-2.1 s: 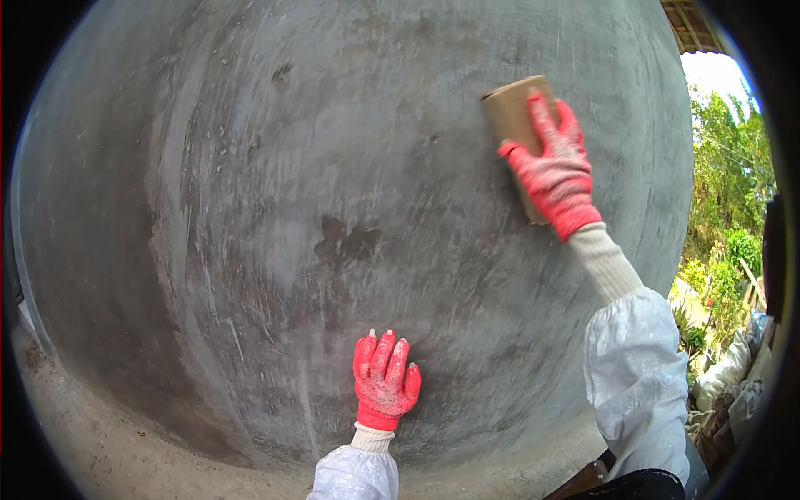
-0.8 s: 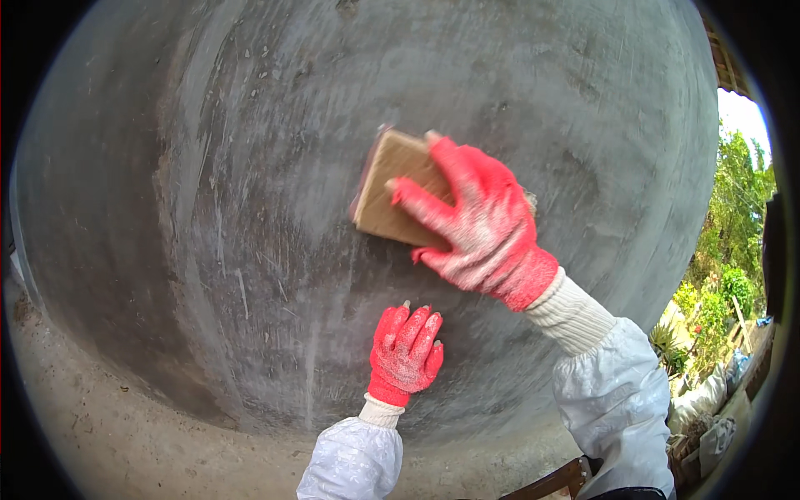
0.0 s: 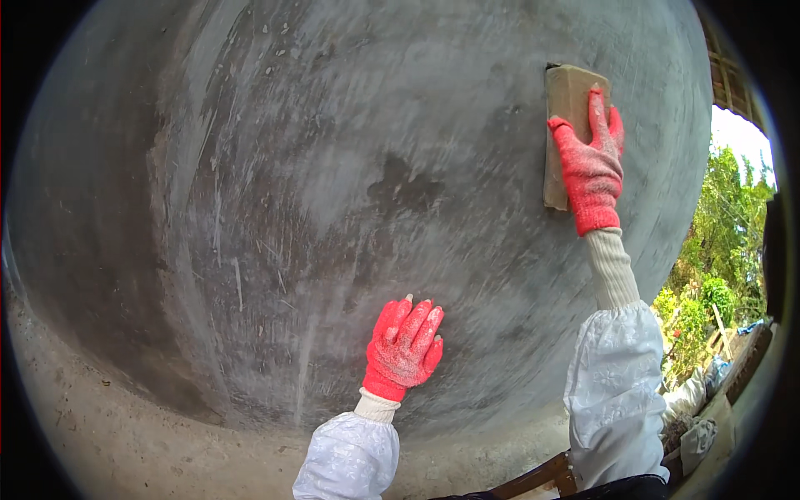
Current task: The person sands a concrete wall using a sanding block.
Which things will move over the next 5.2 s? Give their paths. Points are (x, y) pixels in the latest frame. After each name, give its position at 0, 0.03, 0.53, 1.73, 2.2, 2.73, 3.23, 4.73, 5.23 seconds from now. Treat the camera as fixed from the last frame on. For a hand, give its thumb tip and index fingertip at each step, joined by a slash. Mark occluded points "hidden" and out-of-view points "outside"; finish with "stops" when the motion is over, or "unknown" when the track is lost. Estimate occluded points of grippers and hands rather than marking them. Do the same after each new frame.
tan sanding block: (574, 135) (548, 149) (593, 190) (479, 295) (551, 275) (588, 268) (587, 309) (546, 368) (524, 384)
left hand: (435, 336)/(438, 311) (432, 337)/(435, 311) (434, 339)/(439, 314) (416, 338)/(422, 312) (411, 337)/(417, 313) (415, 341)/(421, 316) (404, 349)/(408, 322) (376, 333)/(382, 302) (379, 330)/(384, 301)
right hand: (529, 127)/(570, 81) (510, 163)/(542, 107) (579, 185)/(616, 157) (487, 310)/(499, 266) (522, 283)/(572, 250) (580, 264)/(615, 252) (577, 300)/(607, 298) (527, 365)/(557, 365) (502, 378)/(540, 377)

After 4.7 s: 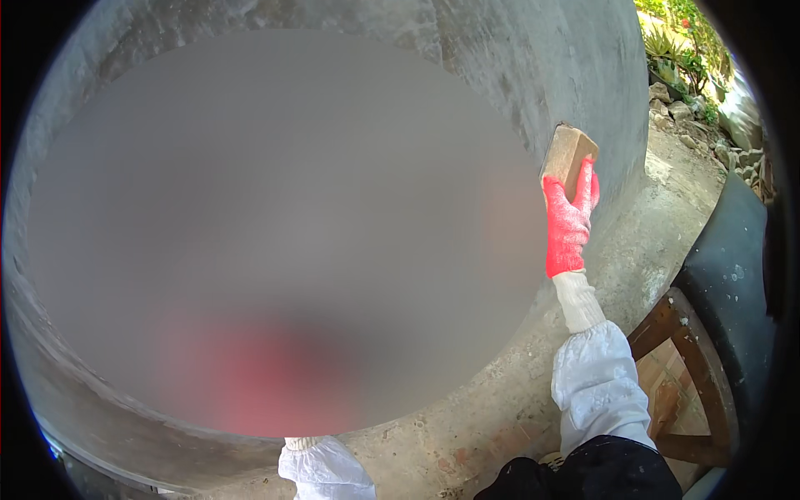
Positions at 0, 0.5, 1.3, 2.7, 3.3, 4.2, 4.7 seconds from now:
tan sanding block: (561, 177) (550, 220) (452, 351) (420, 330) (416, 348) (164, 249) (193, 264)
left hand: (248, 368)/(222, 344) (252, 360)/(226, 337) (248, 361)/(221, 336) (260, 363)/(231, 342) (150, 480)/(112, 444) (323, 344)/(235, 337) (280, 237)/(209, 267)
right hand: (530, 193)/(576, 161) (513, 232)/(564, 195) (452, 361)/(452, 354) (415, 345)/(400, 332) (416, 352)/(383, 369) (206, 287)/(132, 243) (218, 287)/(163, 238)

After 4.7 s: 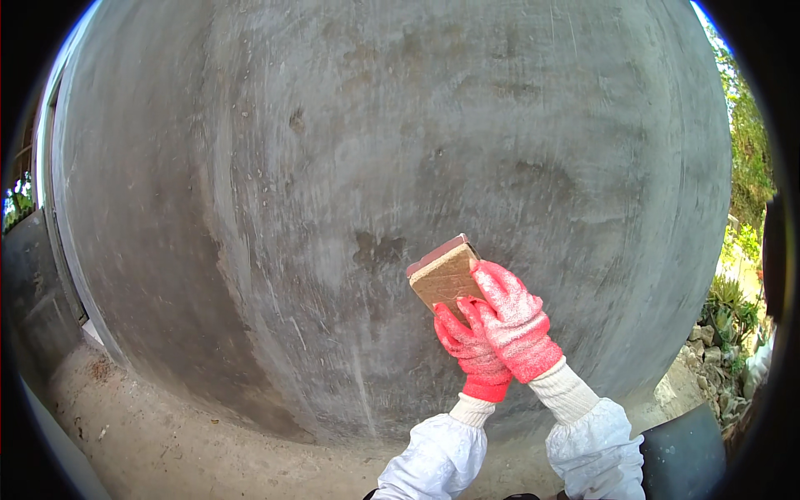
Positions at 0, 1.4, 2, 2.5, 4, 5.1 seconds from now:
tan sanding block: (455, 285) (348, 197) (330, 256) (293, 243) (383, 217) (436, 341)
left hand: (496, 308)/(461, 293) (387, 234)/(355, 187) (356, 282)/(329, 241) (327, 272)/(296, 235) (387, 248)/(394, 204) (422, 363)/(439, 341)
right hand: (472, 310)/(474, 269) (521, 189)/(510, 174) (500, 180)/(499, 168) (504, 180)/(501, 167) (521, 169)/(520, 154) (508, 173)/(507, 160)

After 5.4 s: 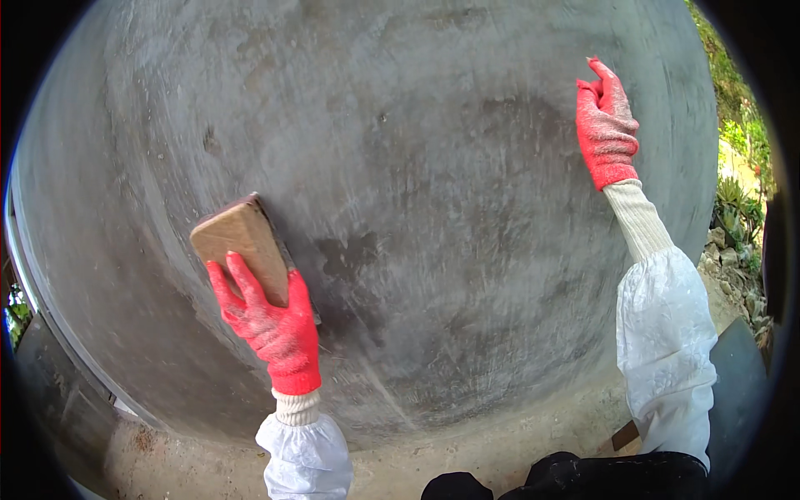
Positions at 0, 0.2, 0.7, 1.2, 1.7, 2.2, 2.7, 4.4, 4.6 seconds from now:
tan sanding block: (254, 265) (406, 249) (446, 220) (474, 225) (430, 182) (459, 169) (538, 180) (491, 243) (497, 222)
left hand: (305, 279)/(252, 253) (411, 288)/(414, 250) (440, 263)/(453, 219) (465, 257)/(481, 210) (449, 226)/(446, 178) (476, 215)/(472, 158) (534, 221)/(550, 172) (396, 134)/(392, 78) (348, 112)/(343, 65)
right hand: (570, 94)/(571, 70) (590, 109)/(595, 91) (575, 126)/(582, 98) (623, 291)/(628, 264) (612, 308)/(612, 282) (618, 301)/(619, 279) (626, 297)/(627, 277) (522, 264)/(547, 209) (510, 266)/(509, 206)

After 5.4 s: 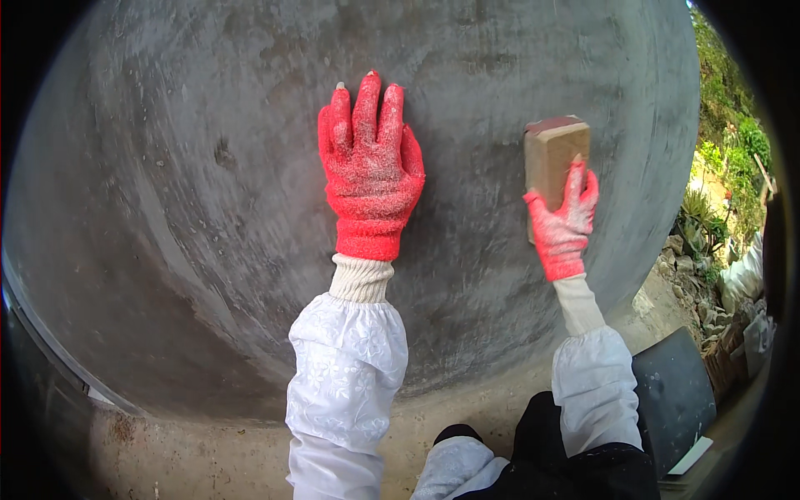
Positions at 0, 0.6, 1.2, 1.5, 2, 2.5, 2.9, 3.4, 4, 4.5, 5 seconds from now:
tan sanding block: (554, 179) (472, 250) (470, 288) (594, 206) (591, 218) (591, 225) (610, 219) (600, 188) (606, 203) (614, 193) (603, 206)
right hand: (534, 199)/(579, 165) (523, 213)/(569, 178) (474, 306)/(472, 284) (561, 218)/(606, 199) (560, 230)/(604, 213) (565, 238)/(606, 225) (577, 221)/(620, 208) (569, 208)/(612, 182) (588, 221)/(624, 201) (592, 210)/(626, 184) (583, 216)/(620, 194)

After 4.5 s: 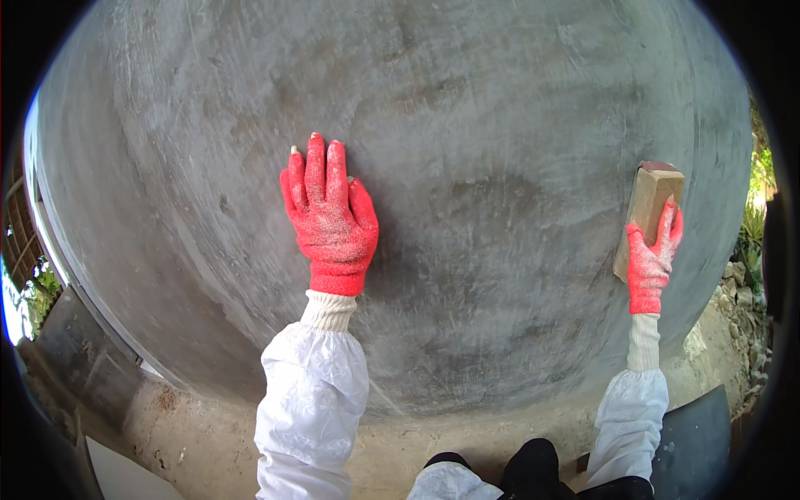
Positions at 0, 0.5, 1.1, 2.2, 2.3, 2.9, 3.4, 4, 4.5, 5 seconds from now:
tan sanding block: (648, 221) (635, 237) (627, 239) (609, 269) (524, 310) (495, 348) (481, 366) (533, 337) (486, 357) (489, 341)
right hand: (622, 242)/(661, 211) (612, 248)/(655, 222) (600, 260)/(642, 232) (583, 277)/(625, 259) (517, 327)/(539, 304) (492, 358)/(494, 343) (482, 377)/(490, 362) (500, 355)/(546, 337) (478, 368)/(498, 348) (496, 347)/(471, 339)

